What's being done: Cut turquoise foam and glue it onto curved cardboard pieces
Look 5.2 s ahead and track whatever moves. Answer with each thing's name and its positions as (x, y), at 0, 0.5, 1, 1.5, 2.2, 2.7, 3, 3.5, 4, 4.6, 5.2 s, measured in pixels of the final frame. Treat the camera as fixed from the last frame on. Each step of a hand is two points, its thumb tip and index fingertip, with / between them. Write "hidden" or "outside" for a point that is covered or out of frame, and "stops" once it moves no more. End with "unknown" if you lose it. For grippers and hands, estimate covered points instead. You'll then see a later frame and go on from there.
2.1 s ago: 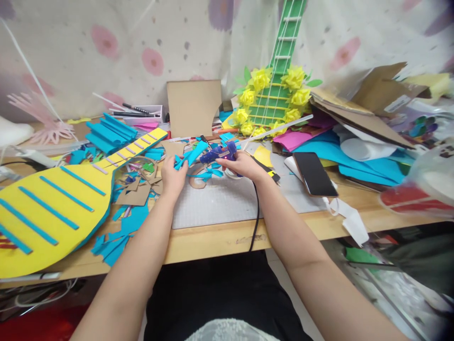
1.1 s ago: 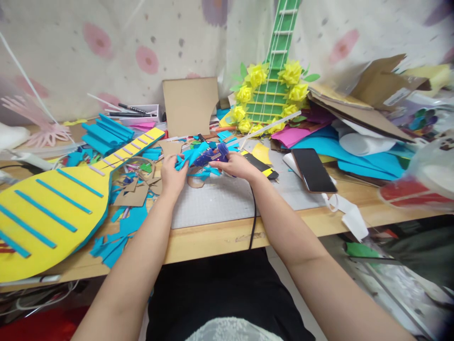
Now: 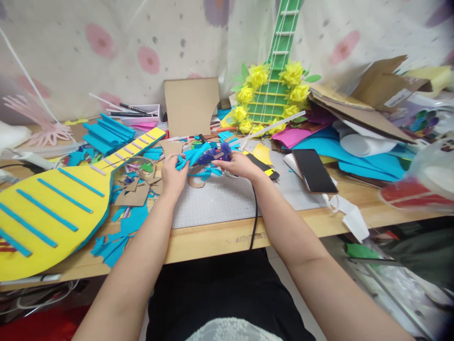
blue hot glue gun: (216, 154) (216, 154) (225, 148) (240, 134) (237, 135) (237, 136) (237, 136) (228, 140) (236, 140) (226, 143) (220, 143)
turquoise foam piece with curved cardboard: (194, 154) (195, 154) (194, 151) (195, 157) (193, 160) (193, 158) (194, 160) (193, 160) (200, 147) (190, 149) (193, 155)
left hand: (187, 162)/(186, 160) (188, 162)/(187, 161) (187, 156)/(184, 158) (185, 158)/(180, 157) (186, 161)/(171, 155) (185, 160)/(174, 157) (188, 160)/(178, 159) (184, 158)/(173, 157) (198, 158)/(192, 157) (199, 159)/(199, 159) (196, 161)/(196, 162)
right hand: (211, 162)/(218, 165) (211, 162)/(217, 165) (219, 153)/(225, 163) (236, 135)/(236, 150) (233, 135)/(232, 148) (233, 135)/(232, 145) (234, 135)/(231, 145) (213, 157)/(218, 149) (215, 151)/(223, 147) (207, 157)/(214, 151) (202, 161)/(209, 154)

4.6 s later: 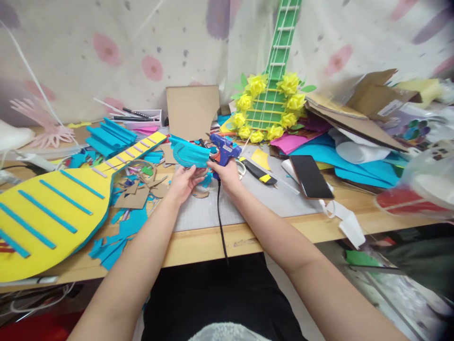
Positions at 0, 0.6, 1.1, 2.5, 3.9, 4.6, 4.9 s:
blue hot glue gun: (225, 149) (219, 149) (221, 149) (214, 159) (216, 157) (237, 141) (270, 137)
turquoise foam piece with curved cardboard: (190, 153) (193, 159) (181, 160) (171, 154) (174, 153) (172, 155) (172, 156)
left hand: (199, 164)/(198, 163) (196, 165)/(196, 167) (196, 168)/(194, 161) (186, 163)/(177, 160) (186, 160)/(179, 160) stops
right hand: (206, 161)/(213, 156) (202, 165)/(208, 158) (204, 163)/(210, 158) (212, 167)/(212, 163) (211, 164)/(215, 169) (236, 143)/(231, 156) (260, 140)/(261, 147)

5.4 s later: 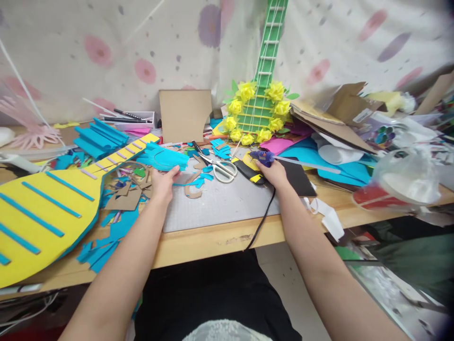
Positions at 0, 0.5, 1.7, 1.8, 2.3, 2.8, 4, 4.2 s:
white-handled scissors: (218, 168) (218, 168) (204, 173) stops
right hand: (257, 162)/(263, 163) (242, 174)/(248, 171) (197, 182)/(206, 183) (197, 182)/(208, 183) (197, 180)/(205, 185) (196, 182)/(207, 184) (198, 181)/(210, 183) (200, 181)/(211, 182)

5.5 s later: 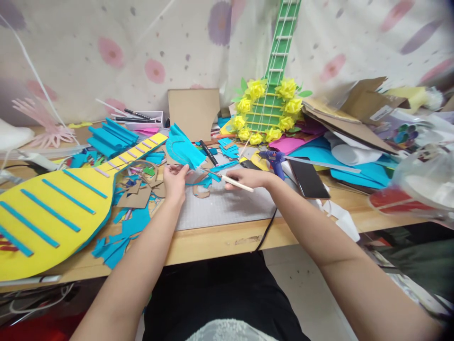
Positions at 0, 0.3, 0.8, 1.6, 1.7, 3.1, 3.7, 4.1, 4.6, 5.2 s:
turquoise foam piece with curved cardboard: (184, 149) (187, 148) (191, 149) (192, 152) (192, 151) (195, 153) stops
left hand: (188, 164)/(176, 167) (190, 165)/(178, 166) (196, 165)/(183, 167) (198, 167)/(182, 169) (198, 167)/(182, 169) (200, 168)/(185, 171) (202, 169)/(199, 169) stops
right hand: (223, 190)/(230, 188) (222, 185)/(233, 184) (221, 182)/(230, 183) stops

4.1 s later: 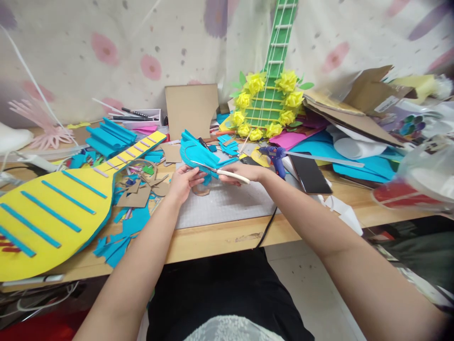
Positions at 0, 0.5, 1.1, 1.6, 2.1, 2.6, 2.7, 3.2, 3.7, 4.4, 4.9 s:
right hand: (217, 182)/(230, 182) (216, 180)/(227, 181) (217, 180)/(228, 180) (220, 181)/(228, 181) (218, 182)/(230, 180) (218, 183)/(231, 178) (218, 183)/(231, 178) (216, 183)/(230, 177) (214, 181)/(226, 177) (212, 181)/(224, 177) (208, 182)/(220, 177)

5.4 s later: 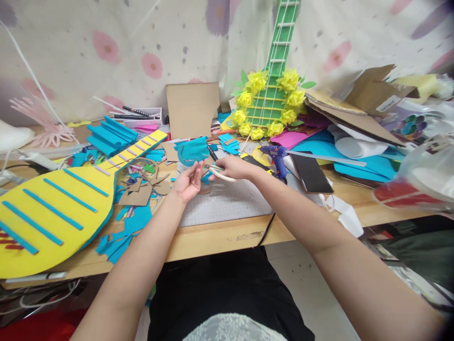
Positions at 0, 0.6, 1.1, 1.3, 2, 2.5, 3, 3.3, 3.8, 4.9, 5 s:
turquoise foam piece with curved cardboard: (192, 151) (189, 148) (194, 150) (196, 153) (204, 174) (198, 156) (202, 153) (196, 149) (197, 149) (195, 178) (194, 176)
white-handled scissors: (215, 170) (212, 169) (215, 170) (229, 171) (218, 151) (234, 143) (233, 144) (221, 152) (214, 157) (228, 167) (231, 165)
left hand: (194, 165)/(201, 158) (191, 165)/(197, 156) (195, 165)/(197, 159) (197, 166)/(194, 164) (195, 166)/(192, 166) (186, 163)/(192, 167) (182, 162)/(177, 151) (199, 159)/(199, 159) (202, 159)/(200, 162) (197, 160)/(196, 161) (198, 160)/(197, 160)
right hand: (208, 180)/(220, 174) (206, 178)/(215, 172) (209, 178)/(219, 174) (226, 179)/(233, 176) (213, 165)/(218, 159) (221, 159)/(223, 150) (220, 158)/(225, 149) (211, 161)/(214, 155) (199, 156)/(200, 159) (227, 176)/(238, 177) (228, 174)/(238, 175)

